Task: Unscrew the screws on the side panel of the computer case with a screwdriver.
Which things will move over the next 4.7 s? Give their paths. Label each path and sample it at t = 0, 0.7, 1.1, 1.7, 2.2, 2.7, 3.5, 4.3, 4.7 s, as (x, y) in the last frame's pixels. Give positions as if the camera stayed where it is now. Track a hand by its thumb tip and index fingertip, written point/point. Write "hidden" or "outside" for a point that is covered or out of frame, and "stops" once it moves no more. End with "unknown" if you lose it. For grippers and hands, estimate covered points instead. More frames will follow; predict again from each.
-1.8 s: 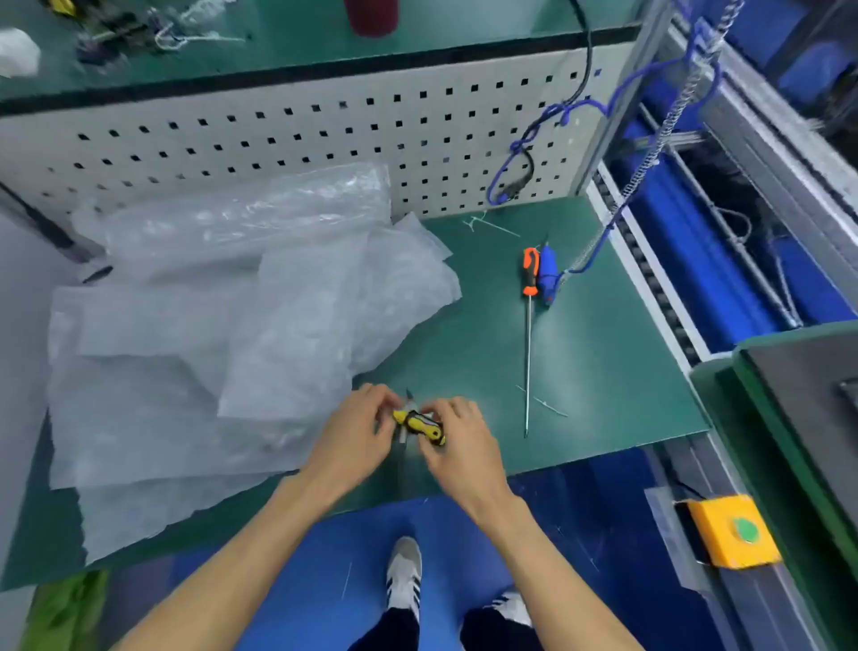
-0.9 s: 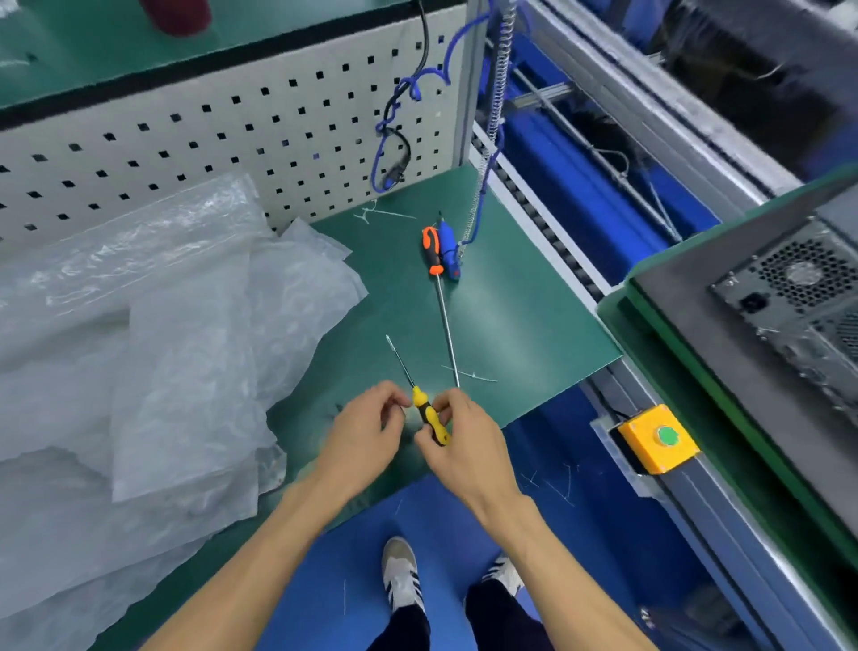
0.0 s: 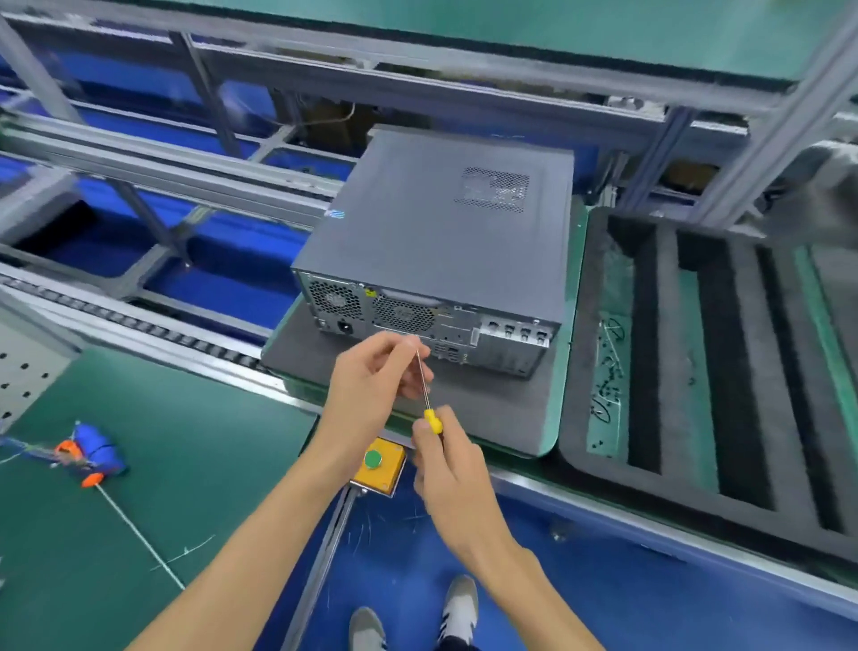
yellow and black screwdriver: (430, 415) (507, 403) (522, 398) (529, 396) (534, 390) (524, 386) (520, 393) stops
left hand: (412, 342)/(430, 357) (497, 337)/(498, 321) (520, 332)/(532, 305) (515, 331)/(532, 308) (521, 323)/(541, 298) (523, 335)/(556, 284) (521, 335)/(554, 284) (519, 334)/(553, 285) (524, 321)/(543, 303)
right hand: (415, 423)/(427, 454) (507, 399)/(480, 393) (524, 388)/(499, 379) (534, 388)/(507, 377) (537, 372)/(518, 367) (527, 381)/(504, 376) (521, 377)/(499, 383) (518, 371)/(511, 393) (521, 371)/(495, 386)

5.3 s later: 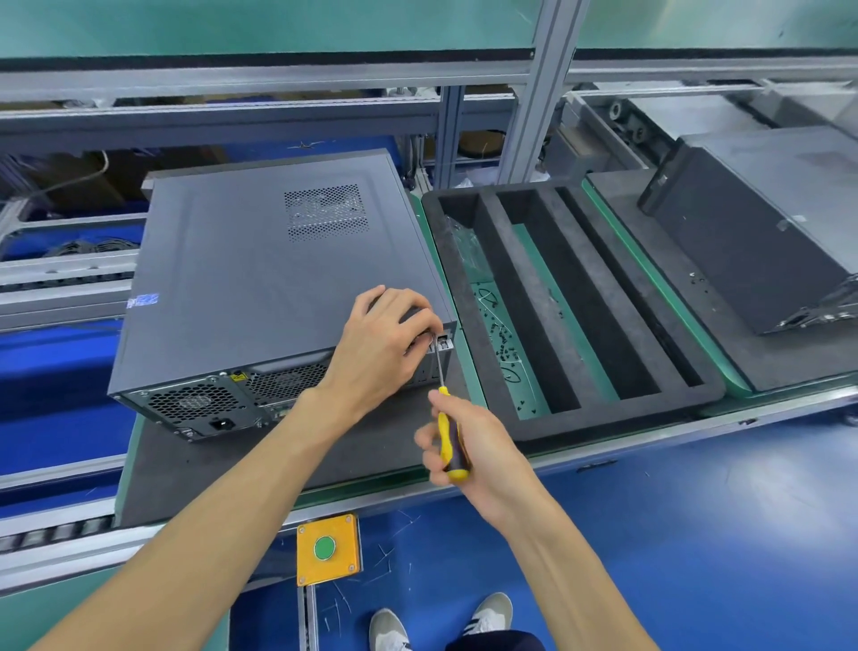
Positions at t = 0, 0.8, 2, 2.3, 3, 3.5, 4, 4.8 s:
yellow and black screwdriver: (444, 411) (453, 408) (457, 410) (471, 411) (569, 407) (526, 387) (332, 429) (247, 470)
left hand: (426, 332)/(433, 329) (429, 333)/(434, 330) (428, 333)/(433, 329) (436, 334)/(439, 329) (528, 362)/(537, 341) (499, 330)/(529, 323) (317, 355)/(343, 352) (229, 395)/(211, 352)
right hand: (433, 395)/(429, 417) (438, 392)/(433, 419) (440, 400)/(451, 427) (461, 403)/(464, 439) (557, 394)/(553, 423) (525, 378)/(507, 405) (327, 405)/(312, 456) (244, 458)/(231, 495)

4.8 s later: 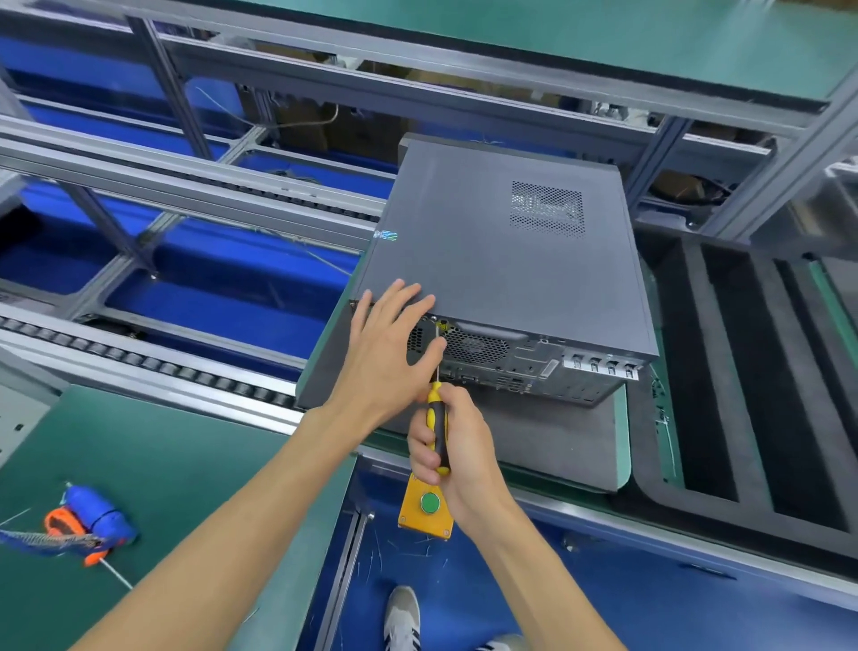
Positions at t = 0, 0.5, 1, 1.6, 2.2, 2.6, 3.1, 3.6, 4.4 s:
yellow and black screwdriver: (436, 404) (432, 400) (433, 398) (431, 395) (434, 397) (427, 394) (421, 397) (429, 392) (412, 396)
left hand: (440, 336)/(433, 295) (435, 334)/(429, 295) (440, 335)/(430, 295) (436, 333)/(429, 295) (437, 338)/(430, 295) (426, 333)/(429, 298) (403, 335)/(425, 300) (393, 347)/(419, 284) (397, 344)/(420, 283)
right hand: (434, 393)/(420, 418) (430, 387)/(410, 399) (429, 391)/(410, 399) (431, 382)/(415, 395) (433, 385)/(416, 399) (428, 389)/(415, 401) (418, 377)/(398, 393) (423, 381)/(416, 399) (410, 379)/(381, 393)

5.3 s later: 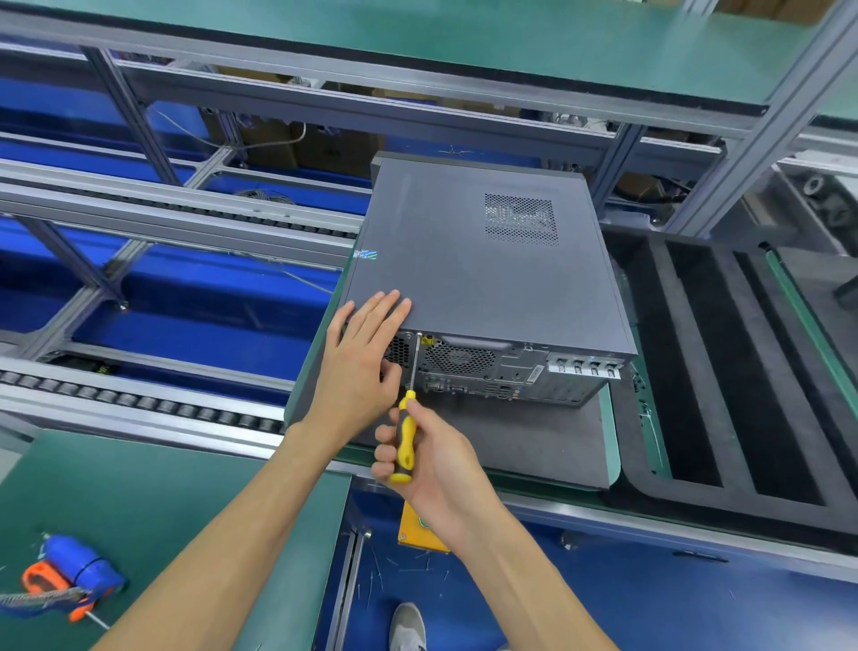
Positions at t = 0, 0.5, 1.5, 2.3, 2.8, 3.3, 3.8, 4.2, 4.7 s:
yellow and black screwdriver: (408, 415) (411, 418) (420, 420) (429, 416) (445, 416) (616, 386) (787, 431) (775, 407) (702, 336)
left hand: (388, 362)/(404, 300) (385, 359)/(404, 300) (414, 336)/(420, 331) (414, 336)/(418, 332) (417, 334)/(414, 330) (570, 353)/(581, 347) (701, 388)/(712, 389) (691, 365)/(710, 369) (668, 333)/(689, 331)
right hand: (402, 405)/(383, 418) (407, 404)/(384, 418) (408, 404)/(392, 417) (412, 398)/(400, 413) (423, 397)/(423, 423) (604, 361)/(581, 377) (749, 418)/(738, 422) (737, 399)/(725, 402) (664, 350)/(635, 354)

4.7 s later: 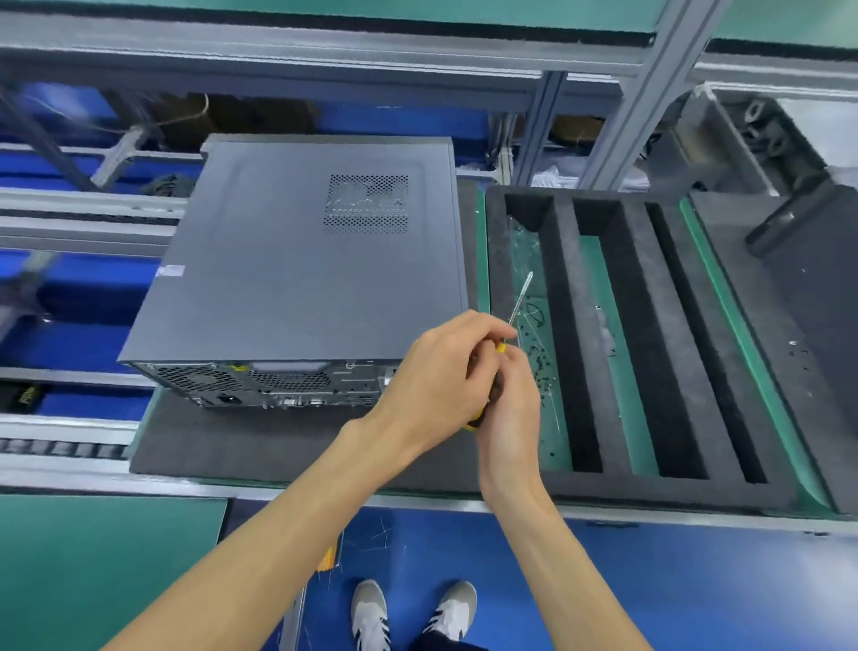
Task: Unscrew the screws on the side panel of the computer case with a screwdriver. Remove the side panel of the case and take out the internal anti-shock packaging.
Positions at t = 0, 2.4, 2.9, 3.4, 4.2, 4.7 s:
yellow and black screwdriver: (501, 350) (489, 423) stops
dark gray computer side panel: (315, 244) (315, 244) (302, 269) (298, 268) (265, 251) (322, 165)
left hand: (487, 340)/(512, 334) (295, 348)/(280, 368) (288, 369)/(284, 379) (193, 365)/(220, 375) (137, 312)/(113, 297) (252, 266)/(211, 211)
right hand: (493, 356)/(467, 362) (372, 376)/(280, 377) unknown

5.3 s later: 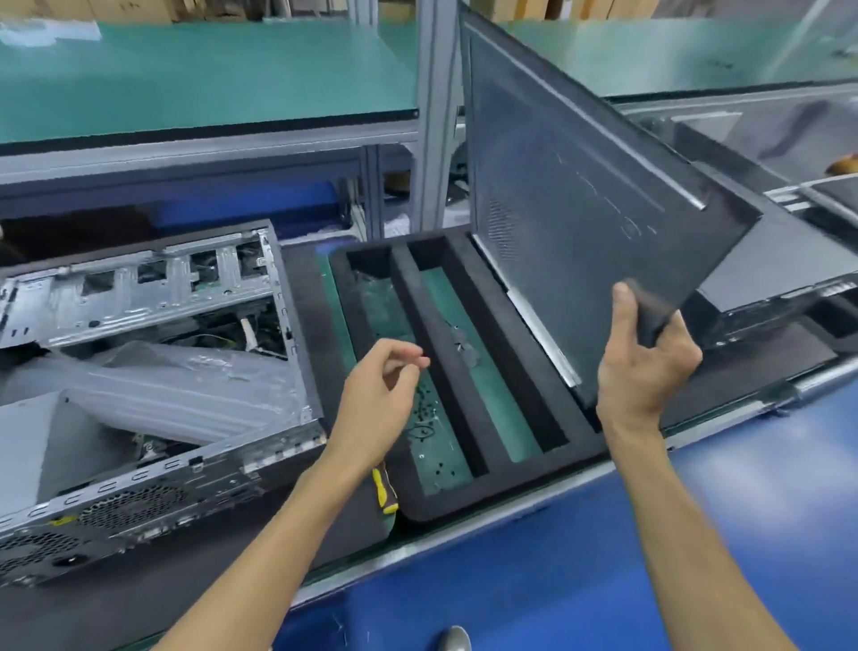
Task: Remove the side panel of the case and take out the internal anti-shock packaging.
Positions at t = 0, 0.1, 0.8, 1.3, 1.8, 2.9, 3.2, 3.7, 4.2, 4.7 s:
dark gray computer side panel: (583, 208) (597, 226) (576, 269) (559, 278) (576, 287) (573, 299) stops
translucent plastic air-cushion packaging: (168, 392) (168, 392) (168, 392) (168, 392) (168, 392) (168, 392) (168, 392) (168, 392) (233, 388) (232, 399)
left hand: (411, 366)/(425, 358) (424, 374)/(442, 365) (473, 359)/(494, 353) (475, 355)/(497, 346) (486, 358)/(507, 348) (328, 346)/(346, 330) (175, 380)/(191, 361) (57, 446)/(65, 414) (132, 432)/(128, 374) (155, 426)/(167, 362)
right hand: (628, 285)/(635, 283) (639, 297)/(647, 297) (624, 303)/(624, 306) (604, 313)/(603, 312) (623, 325)/(625, 326) (429, 279)/(426, 257) (250, 315)/(240, 290) (116, 398)/(110, 368) (170, 401)/(172, 368) (194, 393)/(220, 352)

